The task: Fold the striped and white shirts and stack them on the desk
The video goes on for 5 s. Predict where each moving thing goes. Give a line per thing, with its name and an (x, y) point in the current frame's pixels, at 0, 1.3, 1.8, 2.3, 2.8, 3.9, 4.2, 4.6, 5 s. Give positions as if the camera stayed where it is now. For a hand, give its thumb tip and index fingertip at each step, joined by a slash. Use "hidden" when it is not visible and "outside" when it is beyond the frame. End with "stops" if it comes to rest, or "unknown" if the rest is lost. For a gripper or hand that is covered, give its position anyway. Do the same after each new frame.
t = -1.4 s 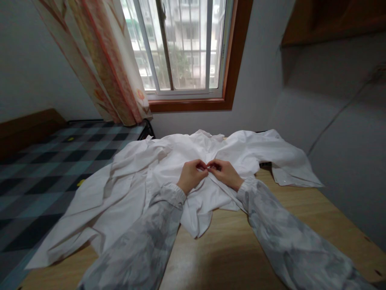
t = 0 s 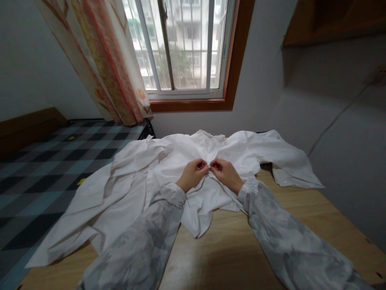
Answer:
white button-up shirt: (210, 160) (207, 167) (206, 169) (205, 157) hidden (206, 155) stops
right hand: (210, 168)/(210, 169) (270, 150)/(277, 144) (263, 150)/(271, 144) (274, 124)/(278, 125) unknown

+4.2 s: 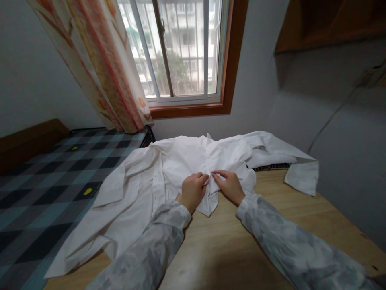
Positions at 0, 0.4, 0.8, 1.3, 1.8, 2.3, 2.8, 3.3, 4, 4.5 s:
left hand: (205, 183)/(209, 181) (211, 181)/(212, 179) (210, 181)/(209, 179) (210, 181)/(211, 182) (209, 177)/(210, 178) (211, 176)/(212, 178) stops

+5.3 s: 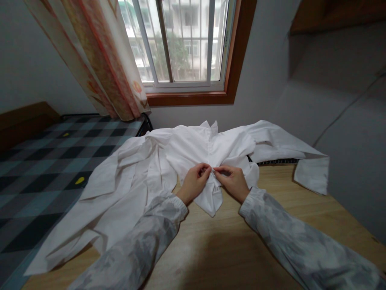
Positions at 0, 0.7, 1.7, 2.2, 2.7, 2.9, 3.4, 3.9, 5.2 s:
white button-up shirt: (210, 154) (211, 154) (211, 154) (210, 154) (212, 159) (214, 160) (214, 165) (214, 167) (214, 170)
left hand: (211, 169)/(213, 172) (213, 169)/(212, 173) (213, 177)/(211, 177) (207, 172)/(208, 175) (209, 192)/(206, 189) (215, 207)/(209, 200) (201, 210)/(203, 207) (210, 210)/(201, 201) (203, 214)/(203, 205)
right hand: (214, 172)/(212, 170) (214, 173)/(211, 174) (214, 174)/(211, 177) (213, 175)/(210, 172) (237, 190)/(232, 183) (237, 189)/(236, 183) (242, 190)/(240, 182) (239, 194)/(238, 190) (235, 203)/(234, 201)

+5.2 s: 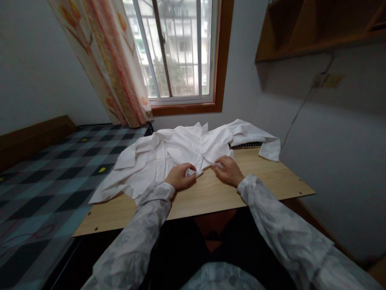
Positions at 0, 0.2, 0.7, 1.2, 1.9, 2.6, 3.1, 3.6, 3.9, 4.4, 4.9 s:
left hand: (194, 175)/(195, 171) (194, 169)/(195, 168) (196, 172)/(198, 170) (195, 171)/(199, 169) (197, 172)/(199, 169) (196, 171)/(199, 167) (195, 170)/(199, 166) (196, 170)/(199, 165) (197, 170)/(198, 166) (201, 167)/(197, 171) (200, 165)/(197, 170)
right hand: (215, 166)/(214, 165) (210, 165)/(208, 165) (202, 164)/(201, 166) (199, 166)/(198, 167) (201, 167)/(200, 166) (201, 167)/(200, 167) (200, 164)/(201, 169) (200, 165)/(201, 168) (200, 165)/(202, 168) (200, 168)/(203, 171) (199, 169)/(201, 171)

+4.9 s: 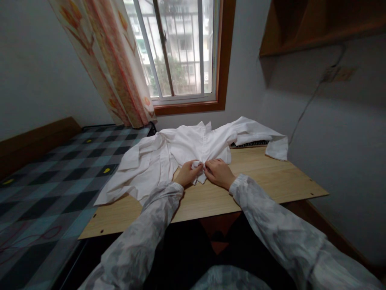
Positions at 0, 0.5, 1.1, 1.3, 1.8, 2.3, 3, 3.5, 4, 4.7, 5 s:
left hand: (205, 165)/(202, 170) (206, 166)/(203, 169) (206, 165)/(204, 168) (205, 165)/(204, 169) (208, 167)/(204, 168) (206, 166)/(203, 170) (184, 171)/(183, 169) (180, 160)/(171, 165) (184, 151)/(188, 152) (194, 146)/(199, 151) (185, 150)/(186, 154)
right hand: (204, 169)/(206, 171) (206, 168)/(207, 172) (206, 168)/(206, 172) (205, 169)/(206, 172) (206, 168)/(207, 172) (204, 168)/(206, 172) (224, 162)/(228, 156) (228, 153)/(228, 155) (241, 143)/(242, 145) (235, 146)/(234, 149) (233, 145)/(232, 148)

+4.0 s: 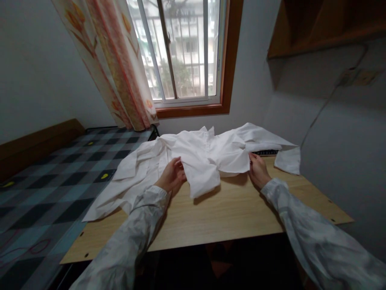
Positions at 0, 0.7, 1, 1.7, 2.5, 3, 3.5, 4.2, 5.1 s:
white button-up shirt: (207, 158) (208, 158) (208, 158) (208, 162) (209, 164) (210, 169) (210, 171) (212, 174) (212, 177)
left hand: (185, 161)/(189, 162) (196, 157)/(201, 160) (186, 160)/(187, 164) (167, 174)/(161, 180) (166, 175)/(160, 180) (170, 178)/(163, 183) (168, 171)/(163, 175) (173, 186)/(160, 190) (177, 169)/(172, 168)
right hand: (247, 152)/(249, 154) (241, 156)/(240, 159) (239, 155)/(237, 159) (256, 165)/(259, 164) (279, 177)/(283, 180) unknown

